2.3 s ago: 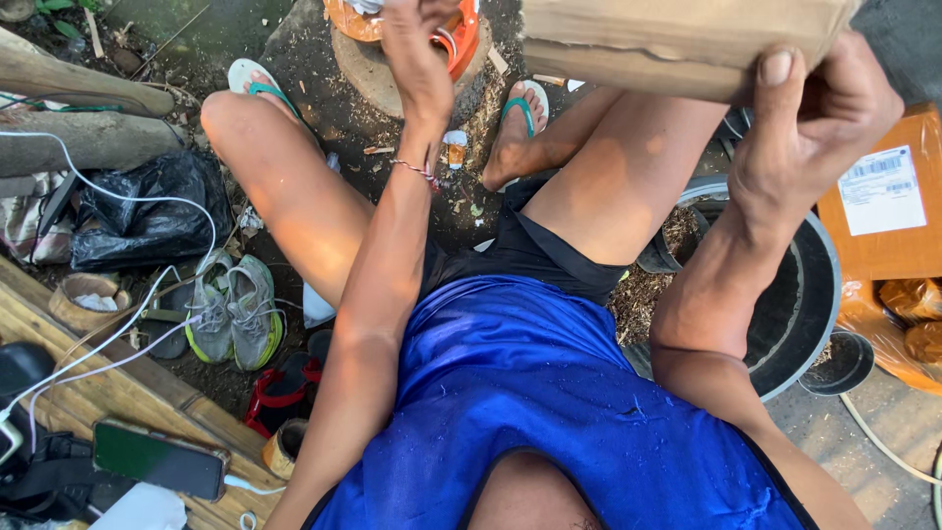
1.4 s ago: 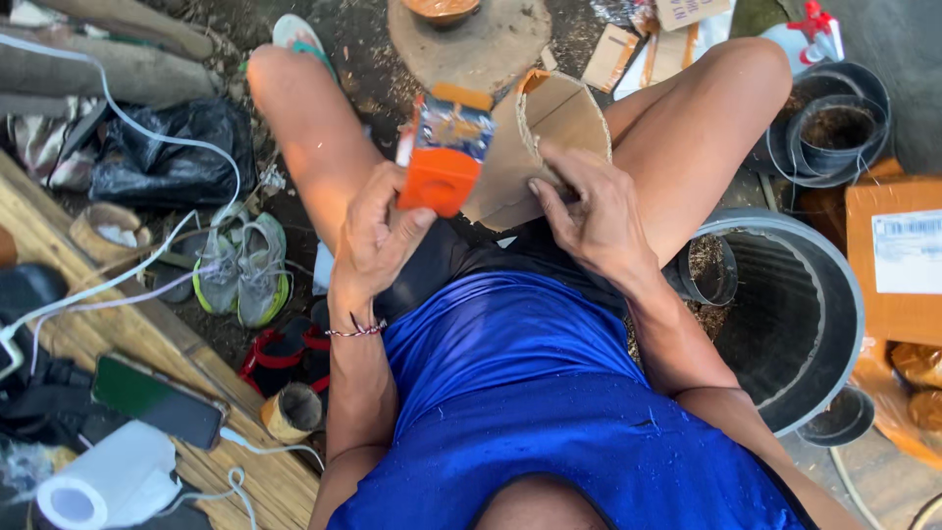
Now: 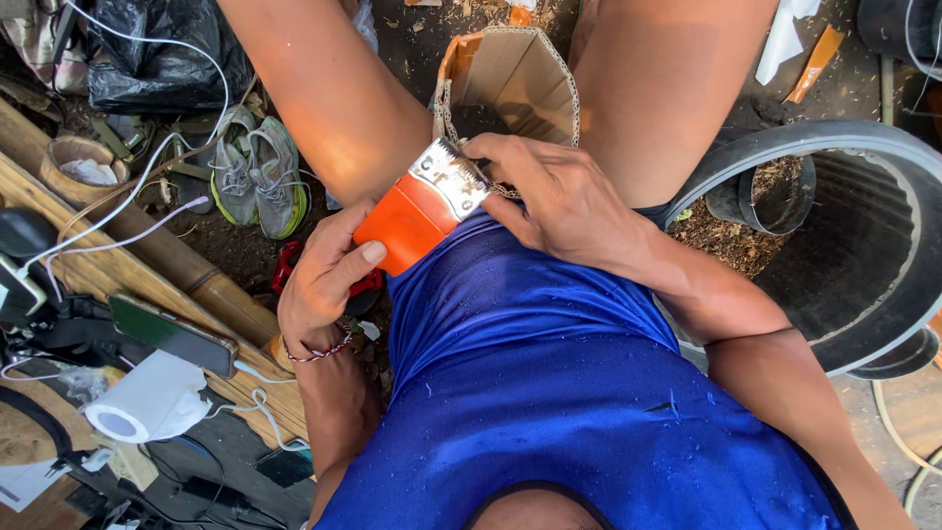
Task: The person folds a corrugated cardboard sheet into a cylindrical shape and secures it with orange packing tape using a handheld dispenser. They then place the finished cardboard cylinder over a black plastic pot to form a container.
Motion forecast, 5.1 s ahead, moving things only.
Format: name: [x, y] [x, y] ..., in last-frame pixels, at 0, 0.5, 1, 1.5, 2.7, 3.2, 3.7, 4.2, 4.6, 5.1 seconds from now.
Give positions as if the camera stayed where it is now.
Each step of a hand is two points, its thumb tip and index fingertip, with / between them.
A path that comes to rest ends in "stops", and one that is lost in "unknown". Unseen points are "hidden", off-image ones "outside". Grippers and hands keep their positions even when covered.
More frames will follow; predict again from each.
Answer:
corrugated cardboard tube: [508, 106] [504, 97] [505, 92] [510, 93] [505, 87] stops
orange tape dispenser: [419, 209] [424, 209] [414, 210] [410, 198] [415, 196] [366, 248] [312, 236] [387, 196] stops
left hand: [378, 248]/[392, 232] [392, 242]/[404, 222] [382, 241]/[376, 231] [385, 229]/[396, 210] [391, 229]/[379, 230] [343, 280]/[332, 278] [273, 301]/[287, 272] [369, 235]/[332, 245] [371, 226]/[330, 234] [364, 221]/[344, 222]
right hand: [486, 201]/[473, 145] [483, 202]/[465, 149] [485, 199]/[466, 153] [493, 171]/[479, 139] [495, 162]/[490, 148] [493, 158]/[501, 152] [478, 157]/[502, 101] [477, 164]/[560, 72] [471, 170]/[504, 97] [474, 174]/[471, 108]

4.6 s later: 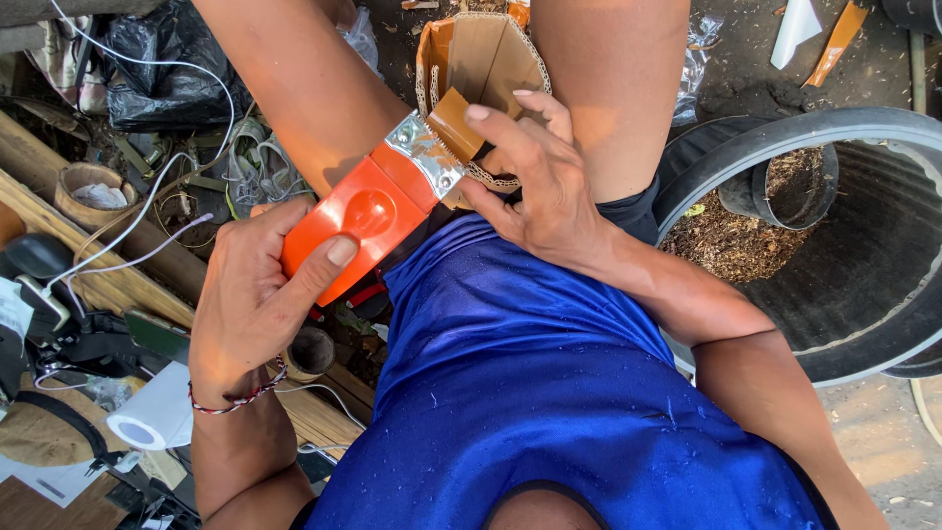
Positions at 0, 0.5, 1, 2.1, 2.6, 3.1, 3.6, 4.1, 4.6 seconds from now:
corrugated cardboard tube: [481, 97] [480, 100] [479, 95] [499, 146] [494, 142] [575, 106] [744, 44] [621, 78] [621, 24]
orange tape dispenser: [371, 209] [367, 209] [358, 208] [481, 244] [492, 234] [409, 212] [339, 126] outside outside
left hand: [354, 245]/[318, 252] [348, 240]/[332, 239] [335, 245]/[337, 241] [488, 275]/[479, 238] [494, 259]/[493, 214] [414, 229]/[401, 197] [349, 145]/[322, 115] outside outside
right hand: [458, 181]/[479, 111] [460, 186]/[452, 121] [473, 164]/[452, 90] [619, 163]/[633, 174] [603, 164]/[601, 162] [763, 115]/[762, 143] [923, 131]/[874, 140] [795, 145]/[773, 140] [799, 74]/[755, 85]

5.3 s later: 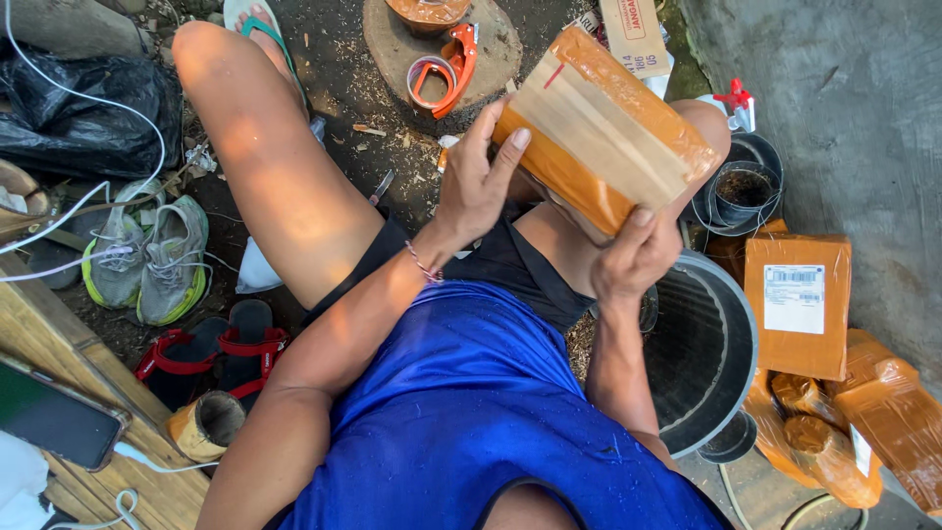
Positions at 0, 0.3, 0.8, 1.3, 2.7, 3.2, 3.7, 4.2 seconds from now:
corrugated cardboard tube: [606, 132] [589, 142] [595, 136] [619, 199] [474, 228] [474, 228] [474, 228] [451, 249]
orange tape dispenser: [445, 74] [445, 74] [445, 74] [447, 62] [486, 192] [481, 360] [409, 324] [419, 318]
left hand: [522, 135]/[512, 97] [525, 168]/[543, 151] [517, 158]/[537, 143] [463, 93]/[441, 68] [443, 265]/[416, 197] [447, 443]/[407, 373] [378, 371]/[340, 340] [400, 353]/[383, 319]
right hand: [648, 206]/[629, 199] [653, 168]/[632, 168] [678, 166]/[645, 169] [693, 231]/[697, 234] [634, 178]/[570, 175] [573, 316]/[560, 271] [605, 222]/[665, 202] [508, 281]/[511, 253]

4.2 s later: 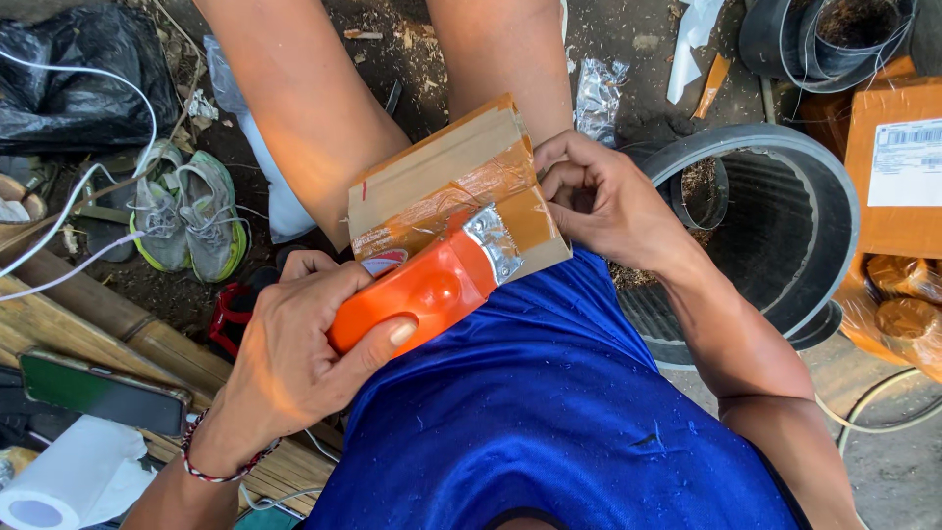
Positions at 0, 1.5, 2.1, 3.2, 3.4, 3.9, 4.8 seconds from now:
corrugated cardboard tube: [456, 191] [685, 147] [657, 24] outside [684, 3] [685, 5] outside
orange tape dispenser: [427, 286] [321, 26] outside outside stops
left hand: [411, 327]/[391, 287] [348, 54]/[295, 46] outside outside outside outside outside
right hand: [534, 212]/[534, 178] [819, 230]/[787, 267] [773, 77]/[714, 74] [853, 63]/[790, 13] [851, 59]/[791, 4] [864, 77]/[800, 21] [866, 70]/[807, 18]

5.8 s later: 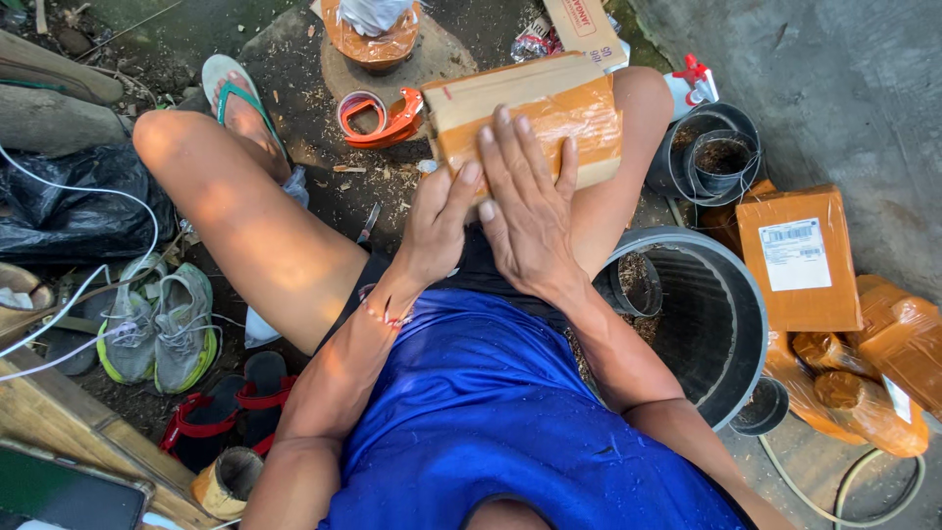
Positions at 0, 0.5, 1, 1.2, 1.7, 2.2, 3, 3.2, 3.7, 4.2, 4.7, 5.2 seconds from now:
corrugated cardboard tube: [524, 130] [497, 151] [480, 170] [513, 202] [512, 223] [476, 189] [442, 200] [460, 216] [459, 238] [452, 245] [477, 233] [320, 15]
left hand: [479, 171]/[503, 165] [466, 218]/[462, 210] [514, 278]/[431, 149] [515, 271]/[465, 197] [493, 271]/[465, 166] [467, 279]/[381, 144] [484, 227]/[468, 236] [503, 250]/[485, 251] [464, 316]/[411, 169] [475, 298]/[405, 168] [472, 269]/[407, 169] [378, 48]/outside
right hand: [498, 183]/[515, 118] [607, 132]/[564, 118] [515, 132]/[477, 131] [523, 150]/[496, 145] [525, 268]/[553, 252] [561, 156]/[534, 160] [537, 198]/[503, 193] [534, 205]/[507, 205] [487, 230]/[478, 213] [468, 321]/[471, 195] [493, 251]/[508, 154] [452, 10]/outside

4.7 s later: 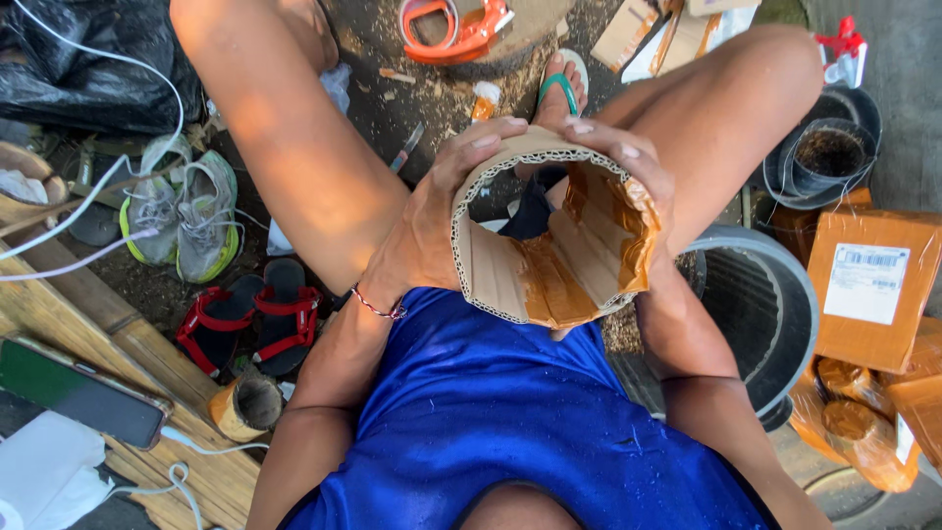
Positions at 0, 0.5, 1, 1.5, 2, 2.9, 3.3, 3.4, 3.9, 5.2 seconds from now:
corrugated cardboard tube: [553, 228] outside outside outside outside outside outside outside outside outside
left hand: [529, 256]/[490, 137] outside outside [453, 11]/outside outside unknown
right hand: [566, 252]/[625, 149] outside outside outside outside outside outside outside outside outside

